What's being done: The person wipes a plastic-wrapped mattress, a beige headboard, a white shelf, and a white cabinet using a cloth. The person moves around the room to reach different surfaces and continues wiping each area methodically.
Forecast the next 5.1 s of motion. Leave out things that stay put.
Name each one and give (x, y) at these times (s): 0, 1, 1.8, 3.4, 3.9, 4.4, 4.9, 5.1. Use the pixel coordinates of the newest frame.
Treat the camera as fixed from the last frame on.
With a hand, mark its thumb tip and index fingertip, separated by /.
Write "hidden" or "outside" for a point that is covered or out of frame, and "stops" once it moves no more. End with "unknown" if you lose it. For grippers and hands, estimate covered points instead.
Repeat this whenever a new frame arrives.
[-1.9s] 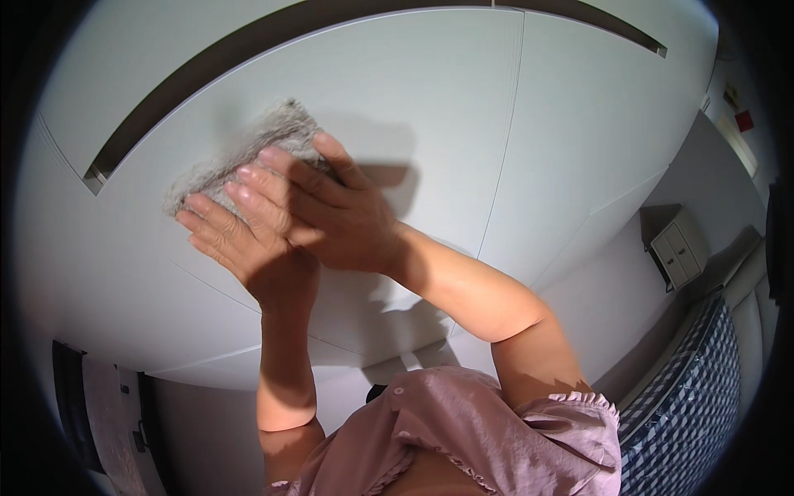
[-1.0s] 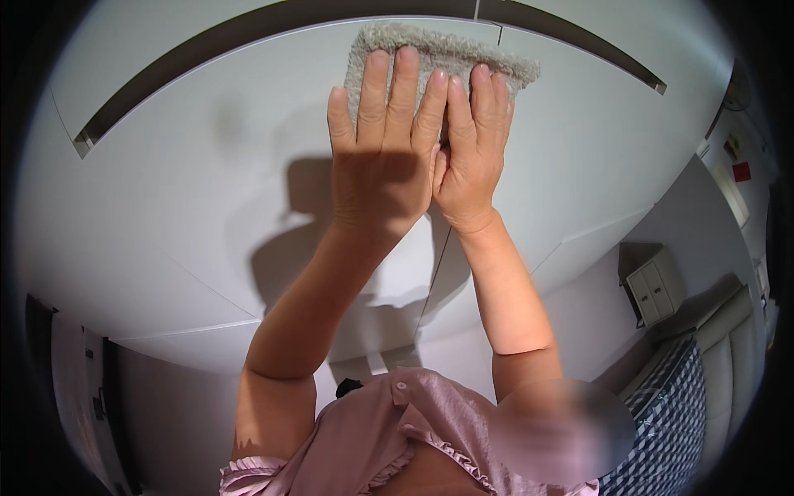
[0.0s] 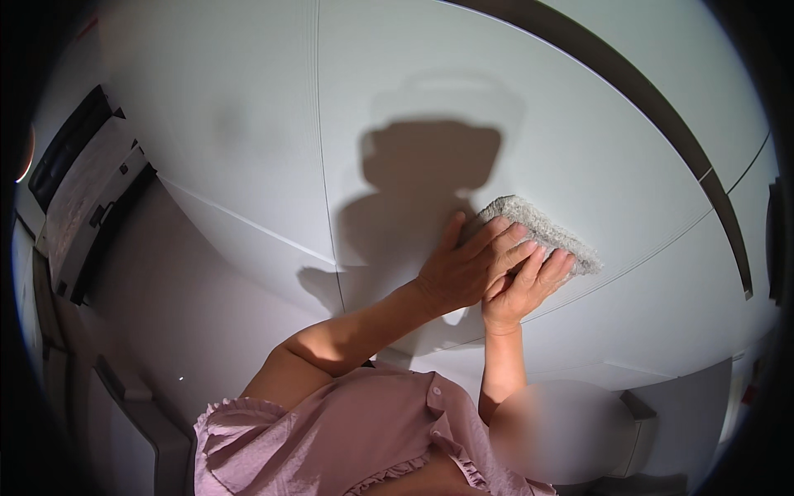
folded gray fluffy cloth: (530, 239) (437, 106) (379, 266) (466, 50) (463, 101) (472, 81) (467, 49) (485, 32)
left hand: (512, 269)/(524, 245) (385, 143)/(369, 88) (376, 275)/(373, 253) (448, 111)/(467, 41) (456, 146)/(458, 80) (462, 131)/(469, 63) (439, 97)/(457, 31) (465, 97)/(492, 17)
right hand: (516, 255)/(542, 243) (396, 150)/(394, 105) (384, 293)/(378, 270) (441, 131)/(464, 80) (443, 170)/(458, 128) (445, 153)/(466, 104) (435, 131)/(463, 67) (459, 118)/(493, 52)

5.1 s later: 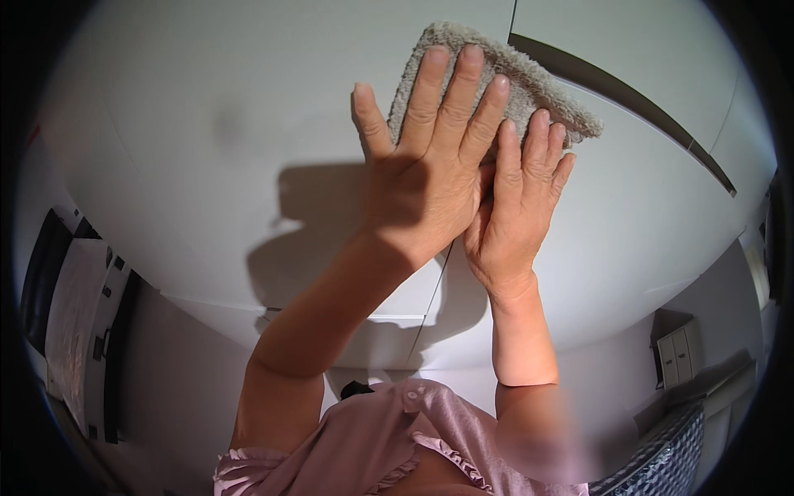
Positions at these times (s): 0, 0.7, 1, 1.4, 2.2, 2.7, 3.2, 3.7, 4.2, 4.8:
folded gray fluffy cloth: (490, 97) (431, 98) (425, 100) (422, 81) (400, 160) (361, 133) (359, 167) (344, 103) (298, 97) (217, 121)
left hand: (481, 150)/(497, 85) (442, 151)/(435, 90) (432, 154)/(420, 97) (436, 147)/(424, 70) (408, 207)/(393, 153) (365, 181)/(346, 131) (368, 207)/(343, 166) (346, 161)/(335, 102) (314, 155)/(291, 99) (231, 165)/(184, 123)
right hand: (484, 169)/(507, 117) (441, 168)/(453, 119) (432, 170)/(440, 119) (432, 148)/(429, 94) (393, 209)/(399, 165) (362, 189)/(355, 140) (374, 215)/(355, 184) (347, 165)/(335, 115) (300, 156)/(279, 110) (215, 173)/(204, 134)

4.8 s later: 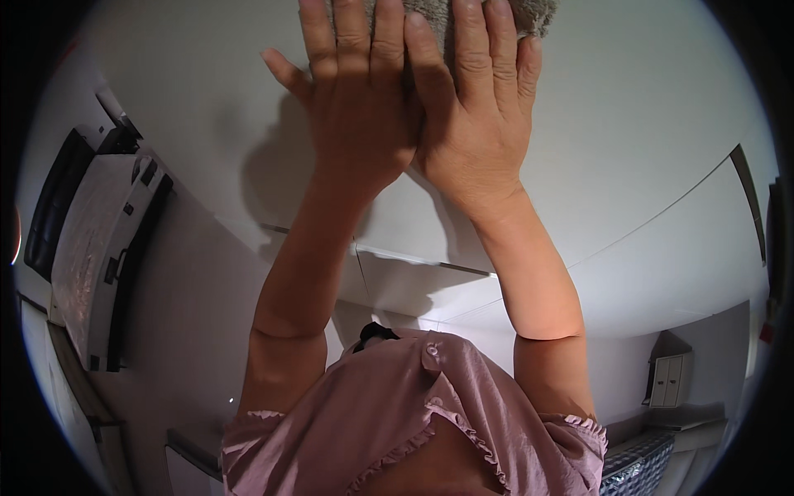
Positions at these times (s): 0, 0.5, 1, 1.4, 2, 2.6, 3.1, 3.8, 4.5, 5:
folded gray fluffy cloth: (440, 15) (384, 96) (375, 126) (368, 189) (379, 231) (404, 214) (449, 151) (481, 123) (480, 73) (508, 186)
left hand: (418, 72)/outside (393, 148)/(346, 95) (388, 169)/(339, 121) (386, 212)/(345, 182) (386, 251)/(368, 225) (421, 237)/(386, 200) (449, 187)/(428, 139) (459, 146)/(439, 90) (512, 159)/(511, 78) (493, 217)/(495, 183)
right hand: (425, 76)/(420, 21) (395, 160)/(379, 122) (387, 189)/(372, 153) (388, 231)/(372, 208) (403, 260)/(388, 239) (422, 255)/(415, 225) (454, 209)/(456, 179) (448, 173)/(467, 134) (516, 117)/(539, 86) (501, 218)/(505, 199)

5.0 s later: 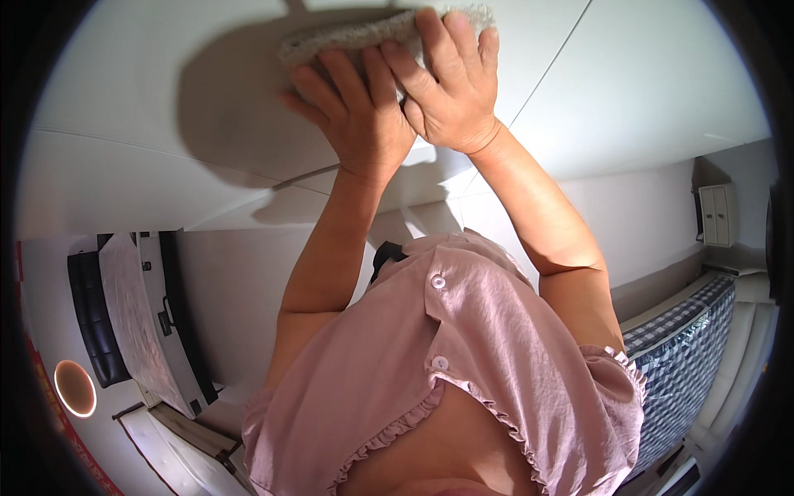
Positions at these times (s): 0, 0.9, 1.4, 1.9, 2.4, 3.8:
folded gray fluffy cloth: (385, 35) (419, 115) (425, 106) (443, 67) (490, 3) (474, 107)
left hand: (404, 78)/(359, 42) (423, 135)/(407, 119) (431, 133)/(413, 105) (441, 100)/(419, 71) (481, 50)/outside (477, 126)/(491, 100)
right hand: (396, 76)/(381, 52) (428, 136)/(417, 113) (443, 133)/(433, 108) (461, 92)/(454, 63) (497, 31)/outside (488, 129)/(496, 103)

